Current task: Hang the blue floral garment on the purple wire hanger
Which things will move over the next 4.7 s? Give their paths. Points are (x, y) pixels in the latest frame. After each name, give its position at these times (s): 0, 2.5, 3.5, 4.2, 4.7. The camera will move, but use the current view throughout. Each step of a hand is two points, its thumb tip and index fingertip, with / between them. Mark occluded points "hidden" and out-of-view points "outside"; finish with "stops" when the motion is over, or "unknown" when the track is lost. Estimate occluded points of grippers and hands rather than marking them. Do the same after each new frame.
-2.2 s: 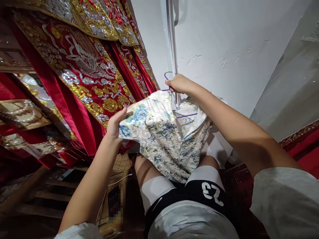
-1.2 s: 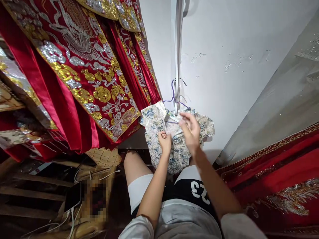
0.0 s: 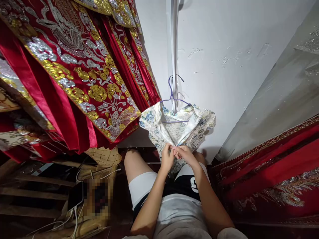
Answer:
blue floral garment: (175, 133) (178, 146) (184, 164) (174, 148) (173, 148)
purple wire hanger: (172, 105) (172, 105) (172, 105) (172, 105) (178, 112)
left hand: (174, 147)/(173, 150) (150, 134)/(153, 136) (175, 162)/(166, 167) (147, 145)/(145, 151) (150, 117)/(148, 114)
right hand: (173, 146)/(175, 154) (170, 140)/(167, 148) (186, 146)/(187, 146) (191, 125)/(190, 126) (190, 130)/(190, 132)

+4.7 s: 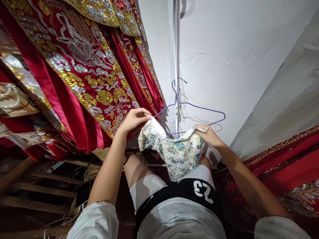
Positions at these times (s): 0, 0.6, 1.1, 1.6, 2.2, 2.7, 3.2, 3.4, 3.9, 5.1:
blue floral garment: (175, 149) (178, 147) (182, 141) (179, 139) (181, 132) (168, 180) (174, 135) (172, 132) (176, 139) (180, 135)
purple wire hanger: (180, 114) (180, 111) (175, 108) (172, 105) (166, 103) (159, 147) (194, 103) (184, 102) (179, 106) (179, 106)
left hand: (153, 119)/(151, 116) (158, 114)/(155, 121) (150, 112)/(151, 109) (148, 114)/(149, 112) (159, 105)/(154, 113) (171, 124)/(183, 130) (135, 120)/(145, 125) (154, 136)/(155, 134) unknown
right hand: (193, 132)/(193, 134) (202, 130)/(210, 113) (210, 122)/(209, 121) (205, 122)/(196, 125) (214, 100)/(203, 104) (171, 141)/(168, 122) (204, 122)/(212, 102) (199, 120)/(200, 97) (185, 143)/(186, 150) (177, 155)/(181, 162)

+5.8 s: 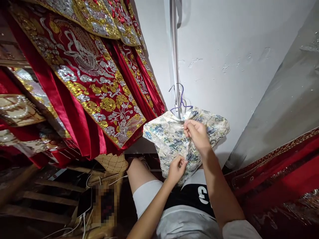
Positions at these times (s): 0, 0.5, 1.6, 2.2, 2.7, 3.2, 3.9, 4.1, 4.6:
blue floral garment: (182, 143) (179, 145) (174, 144) (172, 143) (175, 156) (185, 171) (190, 175) (194, 168) (172, 158)
left hand: (187, 160)/(186, 162) (171, 116)/(173, 118) (139, 142)/(139, 139) (143, 142)/(138, 139) unknown
right hand: (185, 125)/(185, 130) (182, 129)/(184, 137) (194, 145)/(192, 147) (157, 162)/(151, 152) (161, 158)/(159, 151) (186, 149)/(180, 151) (195, 168)/(200, 168) (212, 151)/(215, 152) (191, 131)/(191, 133)

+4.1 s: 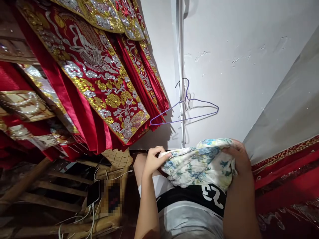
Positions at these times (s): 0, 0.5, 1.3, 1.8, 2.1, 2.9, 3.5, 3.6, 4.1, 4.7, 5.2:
blue floral garment: (199, 165) (177, 154) (183, 151) (191, 145) (192, 142) (210, 144) (181, 192) (181, 191) (169, 192) (179, 140) (182, 142)
purple wire hanger: (185, 110) (185, 110) (190, 115) (187, 112) (185, 109) (205, 98) (162, 163) hidden (165, 161) (177, 107) (183, 113)
left hand: (171, 154)/(162, 160) (158, 154)/(154, 155) (164, 113)/(166, 115) (163, 113)/(163, 117) (167, 110)/(166, 115) (180, 106)/(180, 95) (150, 113)/(145, 138) (150, 111)/(144, 139) (117, 106)/(137, 135) (139, 128)/(140, 124) (167, 145)/(165, 144)
right hand: (218, 149)/(221, 150) (196, 128)/(196, 130) (206, 135)/(205, 138) (225, 126)/(224, 120) (206, 114)/(203, 121) (240, 123)/(231, 129) (187, 156)/(179, 145) (182, 150)/(174, 130) (178, 140)/(172, 124) (201, 109)/(198, 96) (207, 121)/(204, 104)

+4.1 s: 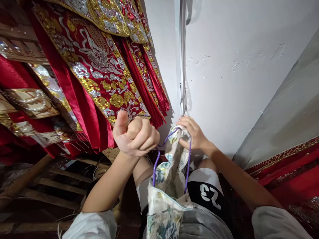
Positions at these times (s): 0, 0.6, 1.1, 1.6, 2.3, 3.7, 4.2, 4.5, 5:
blue floral garment: (168, 189) (179, 140) (181, 143) (178, 143) (176, 141) (178, 138) (178, 140) (182, 140) (183, 135)
purple wire hanger: (167, 156) (177, 108) (184, 114) (177, 109) stops
left hand: (121, 106)/(139, 134) (140, 128)/(142, 123) (167, 145)/(165, 144) (167, 153)/(166, 150) (161, 156)/(156, 152) (177, 159)/(177, 162) (175, 141)/(173, 134) (181, 116)/(182, 119) (147, 135)/(150, 134)
right hand: (178, 140)/(173, 124) (201, 110)/(198, 98) (206, 122)/(204, 106) (182, 138)/(184, 124) (182, 156)/(183, 164) (184, 133)/(185, 138) (183, 120)/(183, 128) (184, 120)/(184, 127) (183, 147)/(185, 154)

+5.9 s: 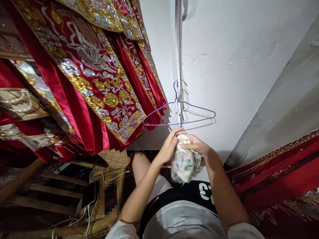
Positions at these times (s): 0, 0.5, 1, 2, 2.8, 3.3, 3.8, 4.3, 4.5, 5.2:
blue floral garment: (184, 161) (181, 152) (181, 147) (183, 141) (184, 139) (185, 134) (157, 182) (177, 136) (175, 132) (181, 140)
purple wire hanger: (178, 113) (178, 113) (178, 113) (180, 109) (177, 106) (168, 100) (153, 154) (194, 104) (190, 102) (181, 112)
left hand: (176, 136)/(183, 132) (156, 152)/(156, 155) (150, 128)/(153, 131) (155, 115)/(158, 117) (148, 115)/(152, 114) (159, 101)/(155, 108) (176, 123)/(184, 127) (142, 117)/(148, 118) (149, 131)/(154, 131) (164, 154)/(164, 154)
right hand: (179, 149)/(178, 145) (197, 122)/(191, 117) (201, 122)/(201, 125) (211, 119)/(214, 112) (219, 116)/(202, 121) (216, 101)/(199, 107) (171, 141)/(168, 120) (208, 122)/(214, 104) (203, 121)/(208, 102) (185, 141)/(194, 149)

